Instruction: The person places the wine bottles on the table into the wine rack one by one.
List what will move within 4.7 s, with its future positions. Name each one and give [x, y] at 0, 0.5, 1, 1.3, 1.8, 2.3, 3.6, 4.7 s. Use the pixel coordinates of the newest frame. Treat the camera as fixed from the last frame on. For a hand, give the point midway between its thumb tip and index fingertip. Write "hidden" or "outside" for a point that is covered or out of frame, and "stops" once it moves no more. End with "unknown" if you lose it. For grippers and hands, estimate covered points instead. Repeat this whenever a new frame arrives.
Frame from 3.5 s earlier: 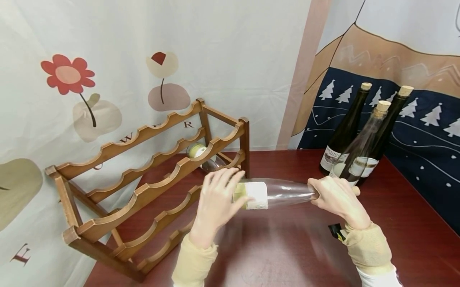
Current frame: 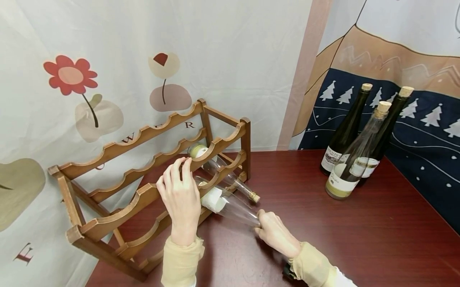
clear corked wine bottle with white and green label: [229, 205] [222, 203] [216, 198] [212, 196] [210, 193] [206, 191] stops
right hand: [254, 228] [242, 227] [233, 223] [228, 220] [222, 215] [217, 214] [209, 211] [215, 208]

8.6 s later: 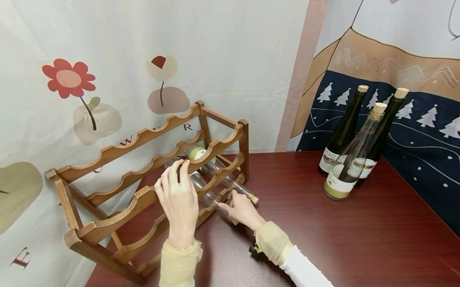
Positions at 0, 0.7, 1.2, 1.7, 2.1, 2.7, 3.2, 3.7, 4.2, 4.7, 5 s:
clear corked wine bottle with white and green label: [353, 156] [353, 156] [353, 156] [353, 156] [353, 156] [354, 157] [353, 157] [343, 167] [332, 176] [327, 179] [323, 181]
right hand: [218, 203] [285, 155] [358, 134] [360, 122] [354, 124] [357, 126] [358, 125] [355, 138] [356, 153] [358, 160] [359, 162]

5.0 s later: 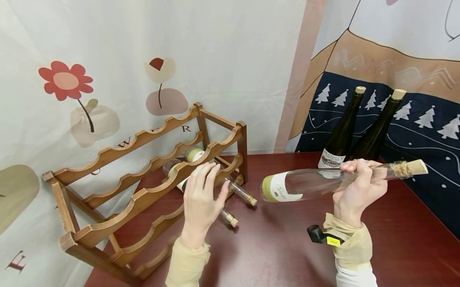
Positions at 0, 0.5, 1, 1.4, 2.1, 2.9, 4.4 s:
clear corked wine bottle with white and green label: [321, 183] [305, 187] [297, 192] [297, 193] [298, 194] [291, 189] [269, 186]
left hand: [216, 173] [249, 189] [267, 202] [269, 203] [267, 201] [261, 198] [244, 192]
right hand: [356, 163] [345, 166] [337, 167] [335, 169] [335, 170] [323, 162] [301, 180]

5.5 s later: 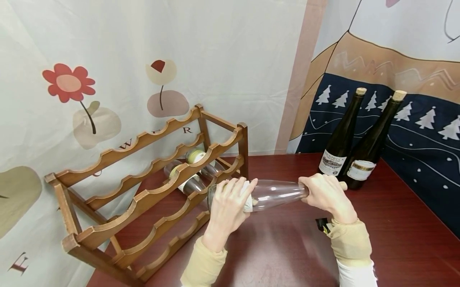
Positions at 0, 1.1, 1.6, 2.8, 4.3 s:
clear corked wine bottle with white and green label: [270, 195] [257, 200] [250, 217] [234, 232] [217, 232]
left hand: [246, 194] [217, 182] [173, 178] [168, 180] [168, 181]
right hand: [302, 195] [294, 207] [288, 223] [270, 239] [252, 250]

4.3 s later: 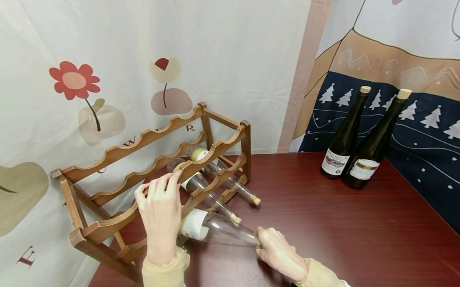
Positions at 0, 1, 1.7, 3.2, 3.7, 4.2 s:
clear corked wine bottle with white and green label: [219, 230] [203, 231] [194, 224] [182, 214] stops
right hand: [254, 247] [235, 257] [218, 255] [191, 240] stops

